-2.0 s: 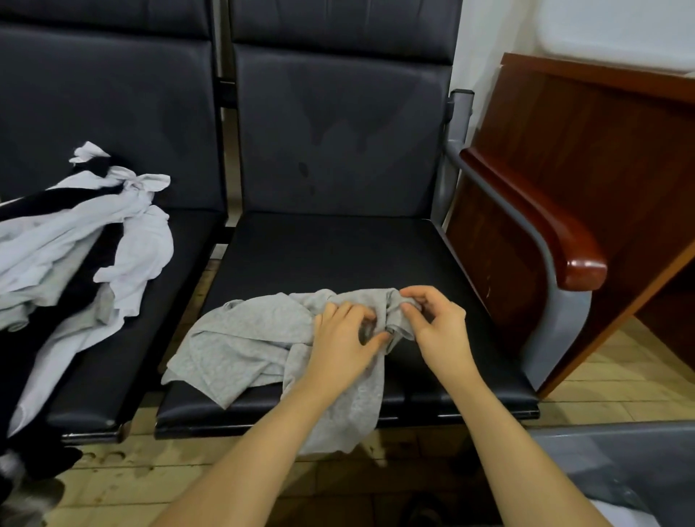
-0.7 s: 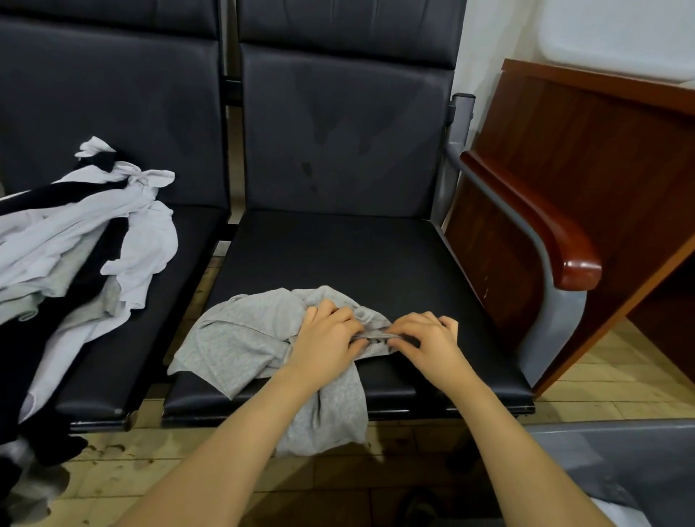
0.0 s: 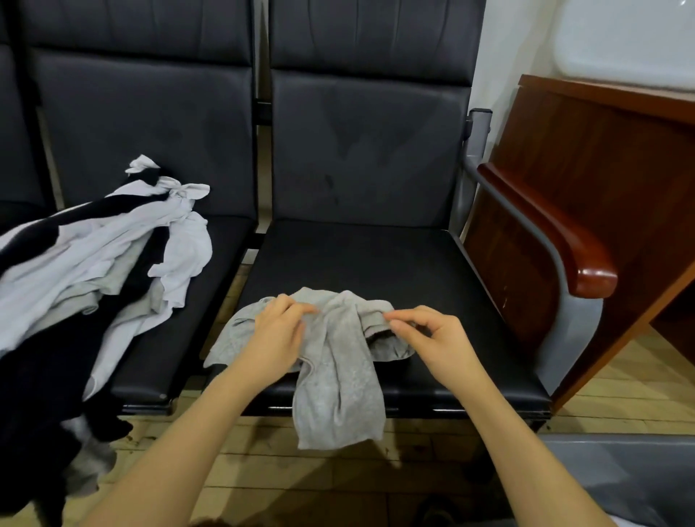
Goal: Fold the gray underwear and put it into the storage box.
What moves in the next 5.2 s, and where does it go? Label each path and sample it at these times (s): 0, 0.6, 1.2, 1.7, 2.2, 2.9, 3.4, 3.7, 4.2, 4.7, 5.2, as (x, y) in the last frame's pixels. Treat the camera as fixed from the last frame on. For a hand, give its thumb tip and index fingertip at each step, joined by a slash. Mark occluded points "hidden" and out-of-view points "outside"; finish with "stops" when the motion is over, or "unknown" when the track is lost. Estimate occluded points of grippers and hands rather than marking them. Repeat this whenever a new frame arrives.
gray sleeveless undershirt: (331, 353) (322, 355) (305, 350) (328, 257) (391, 311) (363, 325) (368, 385) (361, 378) (365, 348) (374, 310) (374, 371)
left hand: (303, 322)/(314, 313) (271, 355)/(267, 346) (252, 245)/(252, 248) (206, 2)/(200, 14) outside/(232, 8) (189, 125)/(196, 129) (250, 222)/(251, 218) (281, 264)/(284, 262) (312, 239)/(314, 240) (312, 199)/(310, 203) (293, 279)/(285, 295)
right hand: (391, 323)/(383, 315) (390, 336)/(387, 324) (428, 248)/(420, 249) outside outside/(627, 9) (625, 114)/(599, 134) (525, 216)/(515, 212) (464, 263)/(458, 258) (437, 243)/(432, 242) (453, 207)/(448, 201) (477, 313)/(472, 310)

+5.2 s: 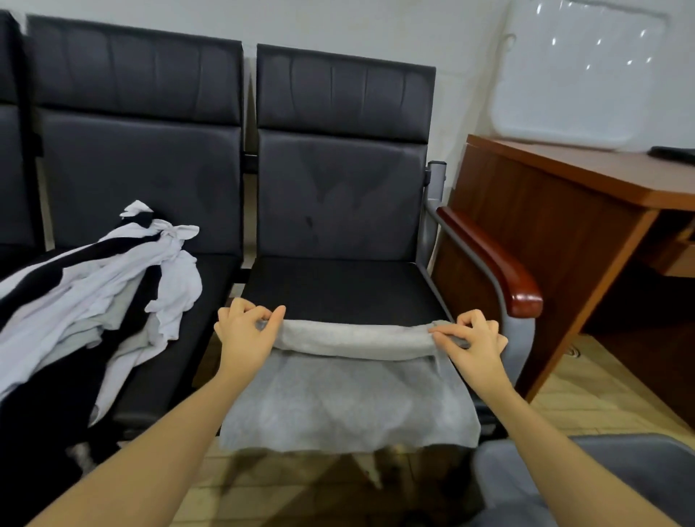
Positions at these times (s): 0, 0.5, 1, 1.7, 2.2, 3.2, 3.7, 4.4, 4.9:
gray sleeveless undershirt: (351, 386) (350, 391) (342, 365) (339, 365) (337, 375) (345, 380) (342, 374) (335, 363) (317, 370)
left hand: (280, 309)/(274, 323) (309, 375)/(298, 357) (301, 346)/(291, 323) (251, 392)/(247, 390) (242, 415)/(239, 417) (323, 315)/(321, 318) (341, 330)/(337, 321) (254, 337)/(244, 317) (276, 301)/(280, 280)
right hand: (434, 333)/(429, 330) (404, 384)/(406, 359) (385, 347)/(387, 329) (367, 395)/(364, 393) (360, 413)/(362, 413) (423, 310)/(418, 307) (399, 318)/(395, 308) (350, 344)/(350, 326) (305, 347)/(305, 334)

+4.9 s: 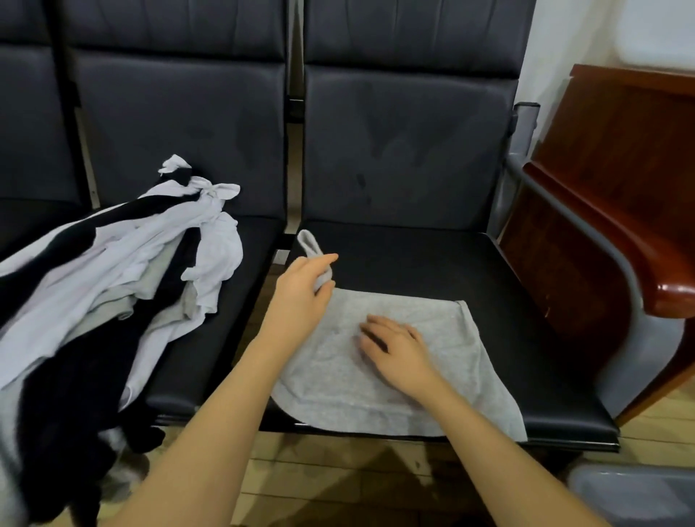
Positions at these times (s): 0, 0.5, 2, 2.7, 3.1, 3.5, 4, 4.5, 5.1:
gray sleeveless undershirt: (375, 364) (439, 369) (413, 344) (422, 347) (421, 375) (417, 379) (512, 381) outside outside
left hand: (328, 277)/(332, 250) (450, 288)/(455, 270) (405, 371)/(391, 324) (410, 374)/(395, 327) (378, 340)/(369, 320) (373, 334)/(379, 315) (458, 314)/(462, 283) outside outside
right hand: (360, 334)/(359, 316) (471, 342)/(463, 328) (417, 345)/(411, 343) (450, 379)/(448, 342) (467, 351)/(455, 356) (456, 352)/(441, 324) (560, 333)/(541, 301) outside outside

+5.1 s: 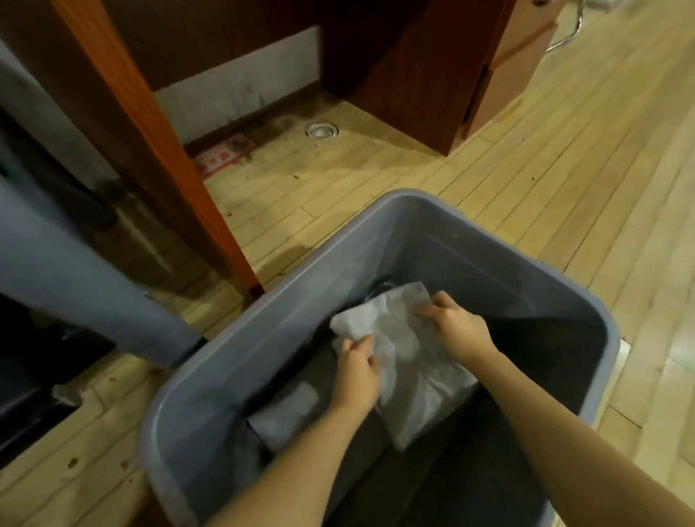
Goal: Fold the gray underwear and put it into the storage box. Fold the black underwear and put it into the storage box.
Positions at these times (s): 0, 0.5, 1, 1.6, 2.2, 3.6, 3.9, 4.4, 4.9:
gray sleeveless undershirt: (407, 359) (404, 356) outside hidden hidden hidden hidden hidden hidden
left hand: (376, 352)/(373, 332) (359, 343)/(352, 310) outside unknown
right hand: (426, 320)/(412, 305) (416, 317)/(407, 286) (92, 353)/(78, 275) unknown

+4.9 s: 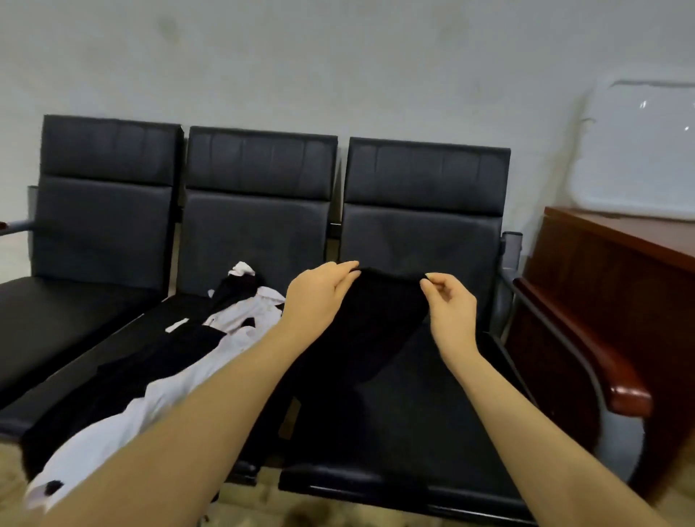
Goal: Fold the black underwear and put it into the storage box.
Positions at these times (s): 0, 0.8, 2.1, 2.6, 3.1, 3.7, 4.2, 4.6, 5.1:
black undershirt: (364, 331) (298, 441) (256, 332) (307, 320) (397, 307) (422, 418) (425, 419) (431, 414) (432, 417)
white undershirt: (163, 397) (193, 398) (202, 370) stops
left hand: (358, 271)/(357, 260) (241, 417)/(244, 389) (211, 257)/(211, 256) (300, 294)/(303, 291) (381, 232)/(378, 220) (392, 425)/(392, 396) (385, 446)/(385, 414) (400, 431)/(395, 418) (387, 406)/(381, 402)
right hand: (424, 280)/(421, 275) (294, 390)/(302, 373) (319, 247)/(314, 242) (348, 228)/(342, 221) (458, 245)/(453, 238) (429, 428)/(426, 409) (453, 446)/(457, 421) (434, 424)/(433, 412) (435, 418)/(437, 422)

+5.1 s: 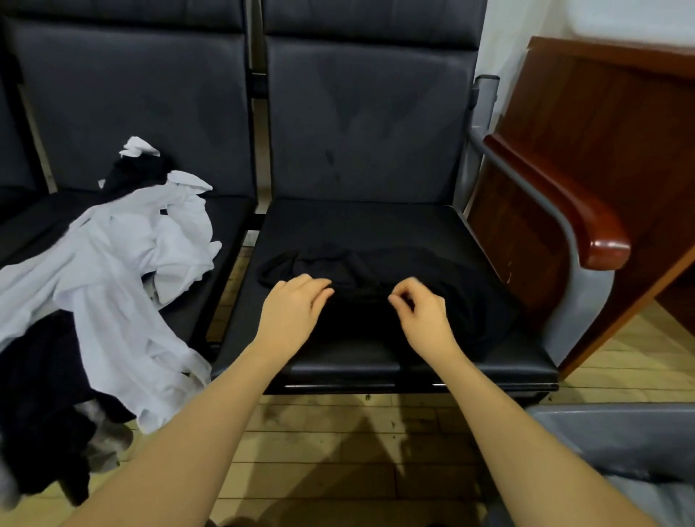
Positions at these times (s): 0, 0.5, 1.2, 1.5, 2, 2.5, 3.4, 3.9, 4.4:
black undershirt: (386, 296) (384, 301) (382, 290) (388, 290) (395, 293) (403, 302) (401, 303) (394, 301) (371, 301)
left hand: (332, 290)/(327, 287) (348, 288)/(355, 283) (342, 321)/(334, 296) (353, 325)/(355, 300) (361, 300)/(357, 294) (389, 332)/(384, 326) (387, 356)/(376, 348) (333, 293)/(328, 272) (301, 299)/(301, 294)
right hand: (391, 296)/(393, 300) (417, 278)/(415, 285) (386, 302)/(386, 284) (391, 305)/(389, 289) (414, 320)/(408, 316) (428, 339)/(427, 338) (429, 354)/(428, 356) (408, 308)/(404, 296) (375, 293)/(379, 293)

